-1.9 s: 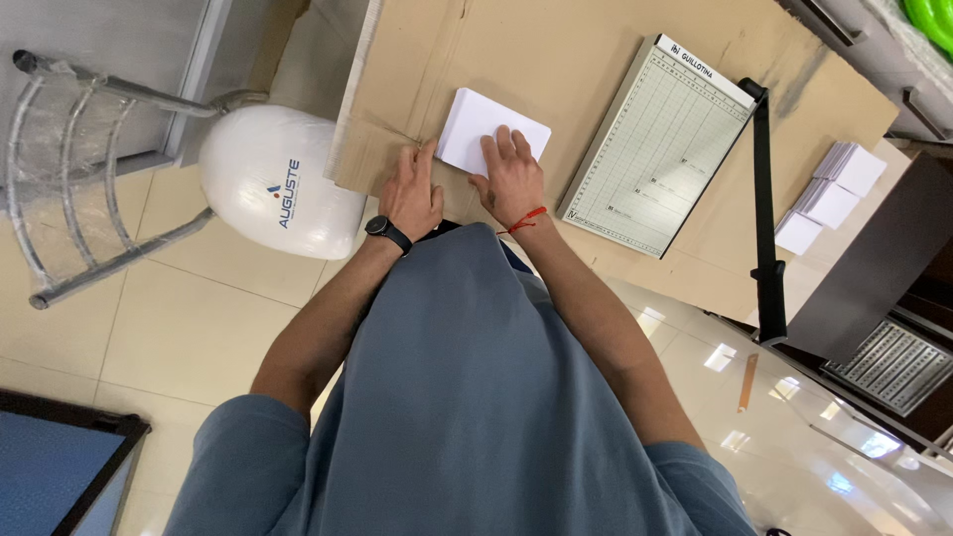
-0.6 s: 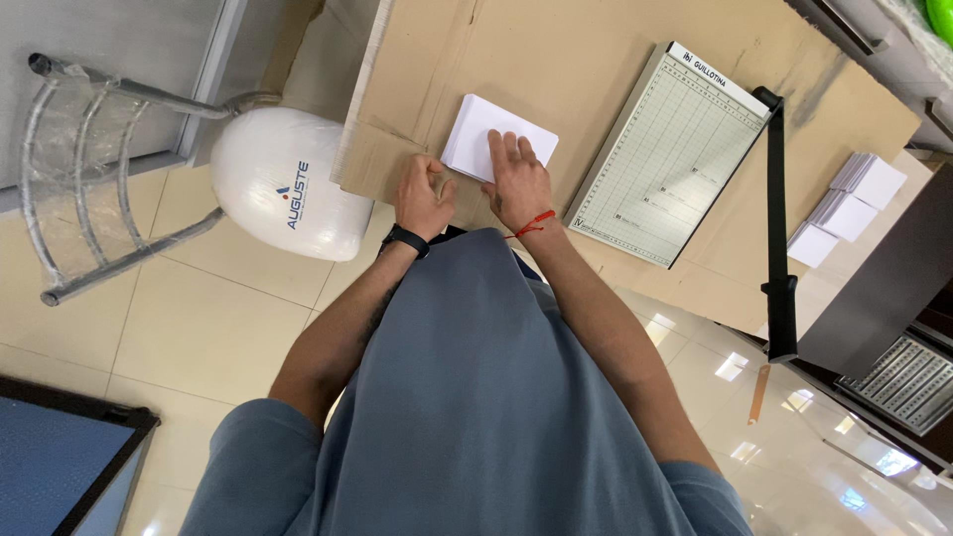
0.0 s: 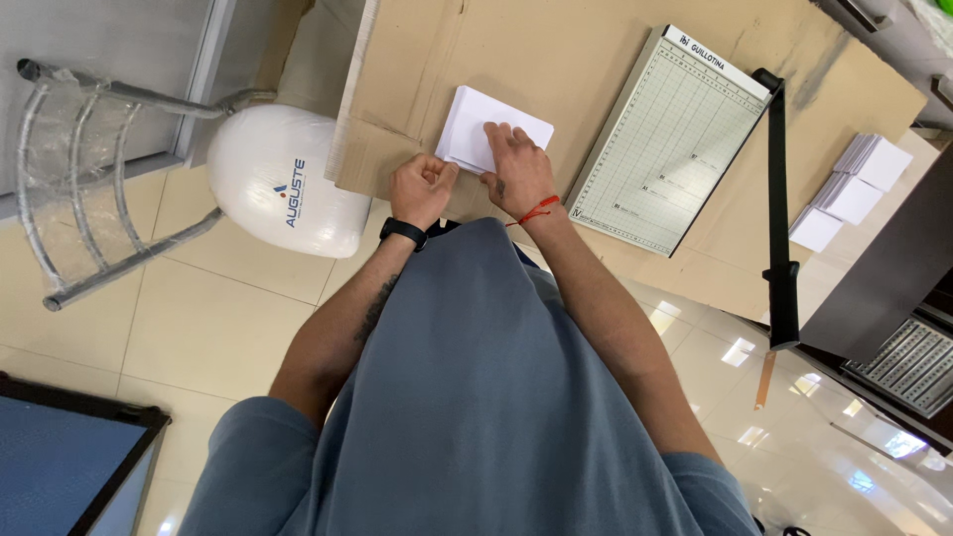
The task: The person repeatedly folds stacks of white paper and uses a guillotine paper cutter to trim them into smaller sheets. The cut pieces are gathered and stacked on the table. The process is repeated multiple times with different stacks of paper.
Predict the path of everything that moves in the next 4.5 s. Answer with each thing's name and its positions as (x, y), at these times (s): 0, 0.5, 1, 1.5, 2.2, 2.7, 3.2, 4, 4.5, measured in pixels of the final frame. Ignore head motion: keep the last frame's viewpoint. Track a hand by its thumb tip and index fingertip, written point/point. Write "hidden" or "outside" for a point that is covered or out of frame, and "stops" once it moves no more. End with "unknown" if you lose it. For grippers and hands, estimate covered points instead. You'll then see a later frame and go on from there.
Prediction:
right hand: (481, 178)/(486, 124) (477, 178)/(490, 126) (472, 174)/(489, 120) (471, 178)/(488, 122) (472, 172)/(488, 124) (476, 173)/(488, 127) (476, 177)/(487, 129) (497, 163)/(493, 133) (530, 161)/(535, 148)

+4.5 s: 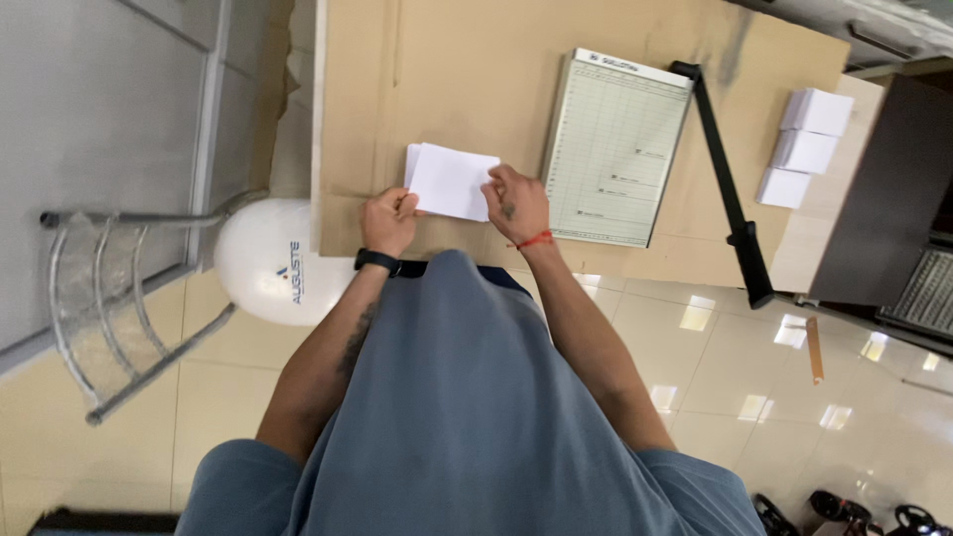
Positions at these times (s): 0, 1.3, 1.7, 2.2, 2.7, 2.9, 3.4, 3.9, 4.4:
black guillotine blade arm: (725, 186) (725, 186) (725, 186) (725, 186) (725, 186) (725, 186) (725, 186) (771, 191) (731, 193)
white paper sheet: (454, 183) (678, 185) (677, 150) (695, 152) stops
left hand: (411, 195)/(419, 200) (593, 240)/(596, 234) (623, 209)/(622, 198) (682, 171)/(691, 143) stops
right hand: (484, 188)/(486, 176) (706, 209)/(703, 210) (708, 171)/(705, 174) (719, 171)/(713, 177) (722, 172)/(711, 176) (719, 171)/(710, 175) (718, 180)/(706, 185) (789, 260)/(728, 280) (702, 304)/(687, 292)

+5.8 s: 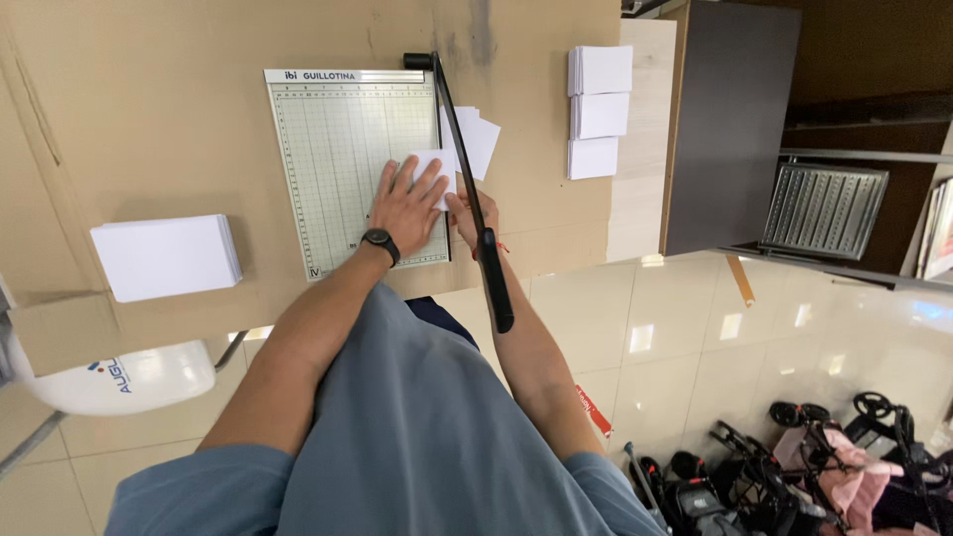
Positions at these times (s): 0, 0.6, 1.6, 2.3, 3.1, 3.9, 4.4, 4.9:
white paper sheet: (433, 177) (476, 145) (460, 141) stops
white paper sheet: (164, 258) (164, 258) (164, 258) (164, 258) (141, 248) (145, 244) (149, 243) (158, 241)
left hand: (440, 205)/(446, 175) (425, 266)/(419, 232) (276, 329)/(274, 313) (119, 323)/(71, 285) (124, 314)/(78, 292) (110, 300)/(84, 292) (121, 300)/(88, 290) (126, 300)/(91, 287)
right hand: (448, 192)/(450, 192) (492, 159)/(493, 166) (234, 309)/(245, 303) (174, 301)/(146, 272) (147, 280)/(135, 255) (162, 299)/(141, 249) (168, 299)/(141, 250) (178, 282)/(157, 245)

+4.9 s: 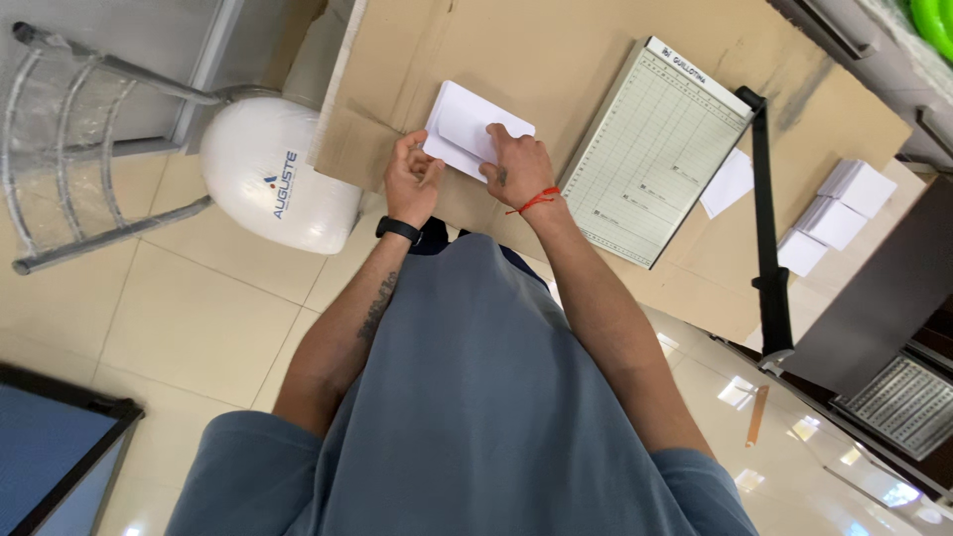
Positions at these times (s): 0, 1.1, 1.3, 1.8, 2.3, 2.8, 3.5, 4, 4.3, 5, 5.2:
left hand: (437, 159)/(423, 134) (438, 157)/(429, 135) (442, 154)/(432, 134) (445, 155)/(436, 132) (442, 160)/(416, 139) (455, 160)/(458, 160) (453, 157)/(459, 159) (439, 160)/(432, 153) (428, 146)/(422, 143) (439, 146)/(444, 151) (443, 147)/(449, 149)
right hand: (479, 169)/(487, 130) (467, 165)/(488, 126) (467, 177)/(487, 128) (470, 180)/(487, 128) (470, 176)/(488, 130) (473, 178)/(491, 132) (475, 177)/(490, 131) (477, 175)/(490, 135) (479, 172)/(489, 135) (491, 168)/(499, 140) (520, 165)/(535, 157)

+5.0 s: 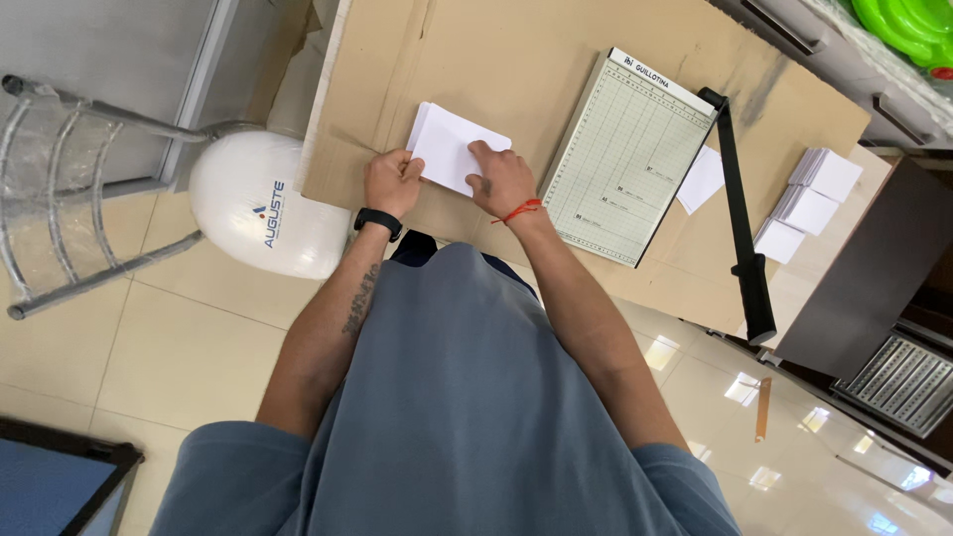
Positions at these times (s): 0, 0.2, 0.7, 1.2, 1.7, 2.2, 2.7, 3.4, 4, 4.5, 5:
black guillotine blade arm: (739, 219) (739, 219) (739, 219) (739, 219) (739, 219) (739, 219) (739, 219) (739, 219) (736, 217) (697, 206) (755, 218)
white paper sheet: (459, 149) (462, 149) (521, 166) (556, 228) (584, 244) (669, 170) (679, 172) (681, 174) (682, 170) (679, 170) (669, 167)
left hand: (416, 161)/(421, 165) (420, 161)/(426, 163) (491, 172)/(496, 174) (576, 201)/(561, 204) (634, 233)/(632, 228) (659, 174)/(665, 158) (686, 182)/(705, 157) (689, 183)/(707, 156) (698, 180)/(712, 155) stops
right hand: (469, 178)/(473, 151) (495, 173)/(509, 164) (560, 201)/(562, 200) (601, 255)/(606, 248) (643, 267)/(645, 265) (716, 207)/(713, 212) (725, 197)/(723, 205) (759, 220)/(738, 236) (706, 310)/(696, 314) (650, 301)/(651, 305) (737, 313)/(720, 314)

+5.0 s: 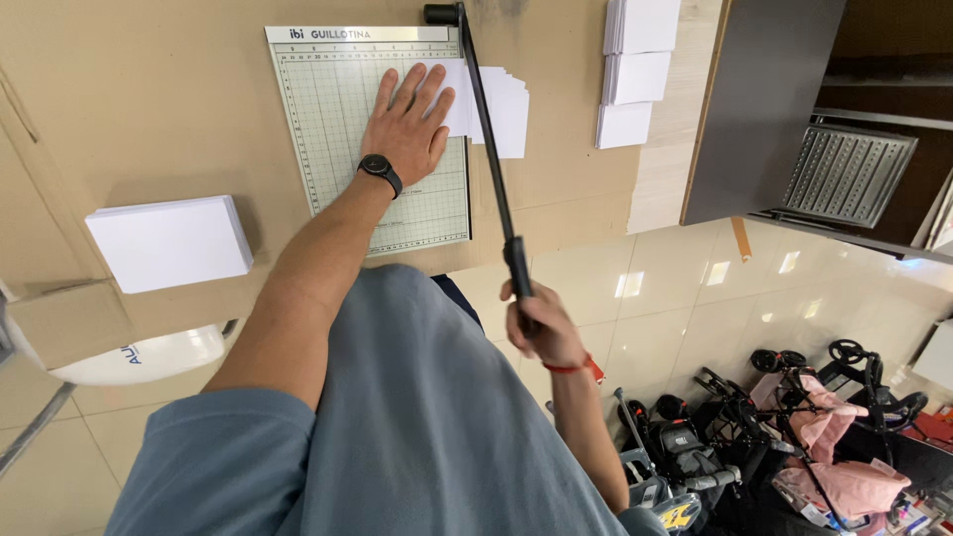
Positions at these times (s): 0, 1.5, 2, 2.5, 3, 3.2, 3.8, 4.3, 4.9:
black guillotine blade arm: (494, 167) (514, 162) stops
white paper sheet: (445, 98) (502, 98) stops
white paper sheet: (168, 244) (168, 244) (168, 244) (168, 244) (168, 244) (168, 244) (154, 229) (154, 234) (146, 236)
left hand: (448, 129)/(450, 89) (456, 245)/(451, 217) (437, 265)/(434, 245) (162, 315)/(136, 298) (141, 303)/(84, 268) (144, 302)/(93, 267) (143, 295)/(95, 264) (145, 297)/(108, 269) (135, 299)/(98, 274)
right hand: (510, 294)/(499, 297) (539, 184)/(536, 184) (453, 267)/(453, 266) (189, 296)/(200, 283) (197, 285)/(170, 256) (197, 277)/(171, 252) (202, 279)/(172, 247) (195, 286)/(168, 253) (135, 283)/(149, 250)

